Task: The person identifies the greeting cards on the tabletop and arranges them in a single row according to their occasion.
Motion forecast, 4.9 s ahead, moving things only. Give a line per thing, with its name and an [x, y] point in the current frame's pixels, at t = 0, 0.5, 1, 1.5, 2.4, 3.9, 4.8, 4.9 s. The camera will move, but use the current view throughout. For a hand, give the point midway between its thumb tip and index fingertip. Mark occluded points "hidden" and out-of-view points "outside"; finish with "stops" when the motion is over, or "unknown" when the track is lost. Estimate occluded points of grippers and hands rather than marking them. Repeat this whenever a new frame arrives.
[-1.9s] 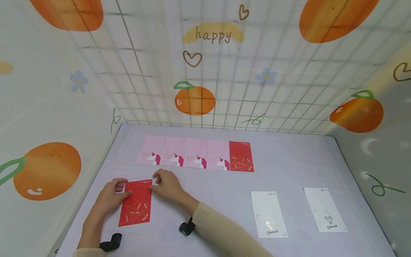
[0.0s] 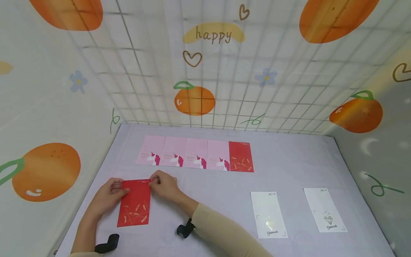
red greeting card with gold pattern: [135, 203] [146, 196] [165, 194] [190, 195] [212, 192] [214, 189] [213, 186] [213, 186]
left hand: [127, 187] [135, 178] [155, 176] [178, 178] [197, 185] [200, 195] stops
right hand: [149, 182] [160, 176] [179, 174] [201, 175] [224, 174] [229, 172] [227, 177] [227, 179]

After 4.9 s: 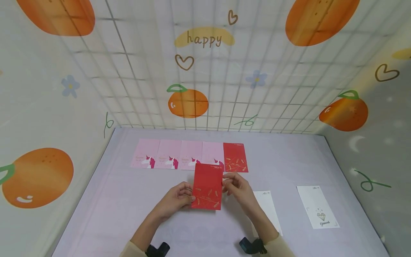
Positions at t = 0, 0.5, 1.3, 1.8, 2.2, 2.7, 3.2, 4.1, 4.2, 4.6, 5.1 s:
red greeting card with gold pattern: [207, 186] [206, 184] [216, 179] [241, 167] [256, 157] stops
left hand: [194, 194] [193, 192] [202, 186] [228, 172] [243, 163] [247, 160] [248, 161] [249, 163] [249, 163] [242, 164] [235, 173]
right hand: [221, 179] [218, 190] [227, 185] [252, 173] [267, 162] [269, 159] [268, 159] [270, 158] [271, 157] [270, 159] [267, 165]

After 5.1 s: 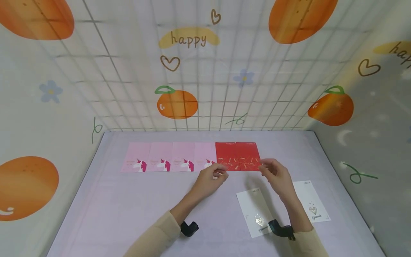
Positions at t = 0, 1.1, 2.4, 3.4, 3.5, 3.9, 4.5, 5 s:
white greeting card with diamond: [256, 212] [256, 212] [256, 212] [256, 212] [256, 212] [256, 211] [258, 210] [256, 195]
left hand: [226, 173] [230, 186] [238, 198] [238, 199] [237, 200] [237, 199] [239, 196] [237, 193]
right hand: [258, 164] [257, 175] [257, 191] [258, 192] [258, 191] [255, 190] [257, 188] [262, 177]

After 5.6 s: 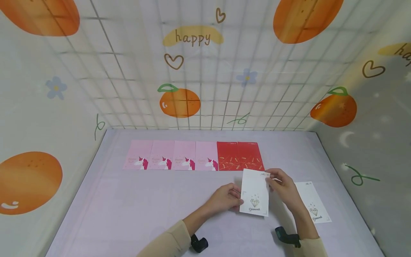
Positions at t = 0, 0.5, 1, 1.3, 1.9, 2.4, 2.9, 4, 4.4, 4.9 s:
white greeting card with diamond: [255, 192] [253, 187] [248, 179] [247, 177] [260, 171] [270, 159] [276, 155] stops
left hand: [241, 198] [240, 194] [235, 187] [236, 185] [247, 177] [258, 165] [267, 164] [273, 167] [271, 164] [254, 165]
right hand: [263, 174] [263, 173] [258, 180] [257, 182] [270, 176] [282, 165] [288, 160] [287, 159] [289, 159] [286, 162]

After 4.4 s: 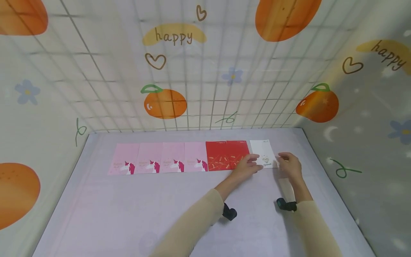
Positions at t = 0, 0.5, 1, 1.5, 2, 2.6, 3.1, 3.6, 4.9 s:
white greeting card with diamond: [286, 191] [286, 191] [286, 191] [286, 191] [286, 191] [306, 201] [308, 201] [308, 203] [292, 187]
left hand: [259, 161] [243, 164] [243, 169] [254, 174] [268, 177] [269, 183] stops
right hand: [278, 156] [274, 159] [275, 164] [285, 169] [296, 175] [298, 181] [297, 181] [298, 177] [289, 164]

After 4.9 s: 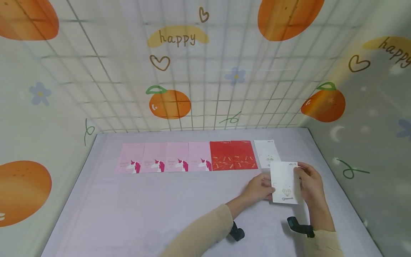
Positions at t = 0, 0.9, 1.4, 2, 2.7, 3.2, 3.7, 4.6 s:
white greeting card with diamond: [285, 182] [253, 181] [228, 186] [217, 181] [208, 176] [210, 175] [214, 172] [236, 165]
left hand: [272, 185] [241, 182] [217, 187] [205, 184] [197, 181] [199, 181] [203, 184] [225, 176]
right hand: [293, 164] [264, 164] [240, 169] [226, 175] [220, 186] [222, 186] [226, 183] [246, 176]

